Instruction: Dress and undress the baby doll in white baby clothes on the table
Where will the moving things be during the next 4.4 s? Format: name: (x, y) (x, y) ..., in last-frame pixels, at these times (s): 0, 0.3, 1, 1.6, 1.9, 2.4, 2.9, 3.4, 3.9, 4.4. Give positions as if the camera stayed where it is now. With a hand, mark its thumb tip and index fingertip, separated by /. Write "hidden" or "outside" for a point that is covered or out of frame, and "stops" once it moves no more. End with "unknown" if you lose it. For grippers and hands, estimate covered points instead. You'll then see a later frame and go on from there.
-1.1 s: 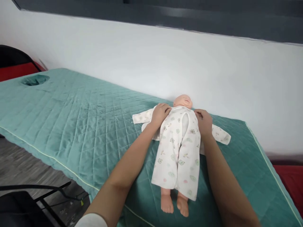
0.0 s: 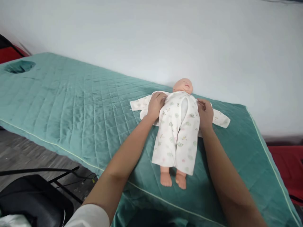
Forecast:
white patterned baby pants: (178, 129) (180, 133) (183, 144) (181, 143) (180, 140) (180, 147) (182, 150) (181, 144) (182, 147) (177, 139)
left hand: (164, 100)/(169, 99) (166, 147)/(172, 144) (178, 173)/(181, 173) (155, 170)/(162, 163) (158, 167)/(163, 166) (153, 183)/(157, 181) (158, 186)/(163, 181) (176, 178)/(179, 176) (170, 187)/(178, 176) (163, 132)/(167, 121)
right hand: (199, 106)/(198, 102) (198, 148)/(198, 138) (199, 186)/(194, 183) (177, 192)/(169, 183) (173, 176)/(174, 173) (177, 178)/(174, 180) (194, 193)/(190, 188) (191, 188)/(188, 185) (198, 193)/(195, 188) (191, 135)/(187, 129)

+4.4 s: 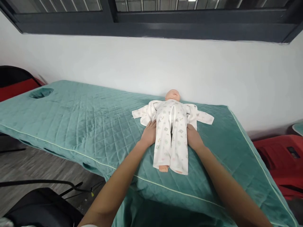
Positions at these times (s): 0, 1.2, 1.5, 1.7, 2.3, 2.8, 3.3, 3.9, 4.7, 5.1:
white patterned baby shirt: (172, 109) (172, 109) (172, 110) (172, 111) (172, 112) (172, 114) (170, 114) (170, 114) (169, 117) (170, 117)
left hand: (160, 132)/(162, 123) (156, 129)/(159, 130) (147, 122)/(144, 119) (146, 122)/(146, 123) (140, 119)/(140, 121) (142, 119)/(145, 118) (142, 118)/(145, 115) (140, 118)/(142, 115) (162, 101)/(163, 100) (169, 98)/(169, 101)
right hand: (183, 132)/(180, 128) (189, 135)/(187, 137) (196, 127)/(198, 128) (194, 129)/(197, 130) (213, 124)/(212, 119) (205, 125)/(203, 124) unknown

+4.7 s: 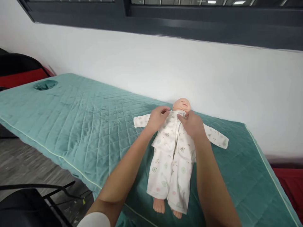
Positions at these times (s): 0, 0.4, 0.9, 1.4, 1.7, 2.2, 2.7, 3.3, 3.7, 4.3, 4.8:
left hand: (171, 113)/(172, 113) (180, 111)/(179, 114) (181, 111)/(182, 111) (182, 112)/(180, 114) (181, 113)/(180, 110) (181, 114)/(178, 109) (180, 114)/(178, 111) (179, 114)/(174, 111) (180, 115)/(175, 113) (177, 114)/(182, 114) (176, 114)/(181, 114)
right hand: (179, 116)/(185, 118) (184, 114)/(185, 117) (185, 112)/(183, 112) (180, 115)/(181, 113) (180, 117)/(180, 114) (179, 117)/(182, 116) (182, 117)/(182, 116) (183, 118)/(180, 119) (184, 116)/(182, 116) (185, 116)/(182, 116) (187, 119)/(181, 117)

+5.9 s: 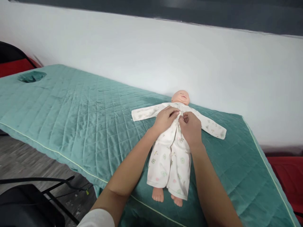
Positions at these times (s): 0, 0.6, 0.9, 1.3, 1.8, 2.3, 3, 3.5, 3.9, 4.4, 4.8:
left hand: (178, 113)/(181, 112) (176, 112)/(176, 113) (181, 113)/(181, 113) (183, 113)/(180, 113) (182, 114)/(180, 113) (181, 114)/(179, 115) (179, 118)/(176, 111) (177, 118)/(180, 115) (178, 119)/(183, 116) (175, 129)/(177, 128) (178, 129)/(176, 130)
right hand: (181, 117)/(182, 118) (181, 115)/(182, 117) (185, 112)/(185, 114) (183, 115)/(183, 113) (180, 118)/(181, 115) (177, 121)/(180, 117) (176, 121)/(179, 114) (177, 123)/(179, 114) (180, 129)/(180, 127) (181, 128)/(182, 132) (180, 125)/(179, 130)

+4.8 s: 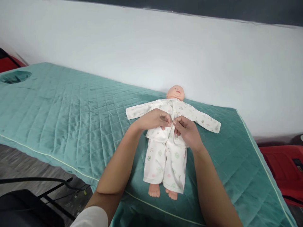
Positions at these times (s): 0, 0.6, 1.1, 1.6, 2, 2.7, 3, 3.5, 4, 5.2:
left hand: (172, 125)/(171, 126) (174, 125)/(173, 125) (174, 124)/(172, 125) (171, 126)/(171, 127) (169, 125)/(172, 123) (169, 129)/(173, 125) (165, 113)/(169, 110) (159, 110)/(162, 111) (149, 140)/(152, 135) (136, 118)/(136, 106)
right hand: (174, 121)/(174, 126) (175, 121)/(176, 127) (175, 120)/(175, 126) (177, 119)/(177, 124) (177, 119)/(177, 125) (177, 119)/(177, 125) (186, 118)/(183, 121) (177, 122)/(176, 113) (177, 123)/(176, 113) (185, 133)/(188, 122)

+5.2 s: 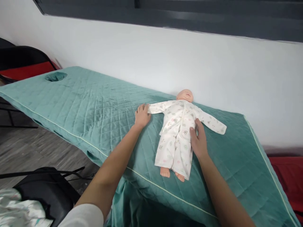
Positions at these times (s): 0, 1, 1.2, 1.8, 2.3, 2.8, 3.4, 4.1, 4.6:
white patterned baby pants: (175, 153) (175, 153) (175, 153) (177, 146) (178, 149) (177, 155) stops
left hand: (148, 114)/(149, 105) (150, 115)/(150, 108) (156, 127)/(156, 120) (165, 128)/(167, 127) (167, 127)/(165, 127) (160, 135)/(159, 136) (177, 135)/(178, 133) (180, 134)/(180, 129) (179, 133)/(181, 127)
right hand: (192, 129)/(195, 120) (196, 141)/(196, 136) (196, 142)/(197, 138) (193, 136)/(192, 135) (193, 139)/(194, 140) (195, 141)/(196, 141) (193, 140)/(187, 136) (189, 144)/(183, 141) (189, 144)/(188, 143)

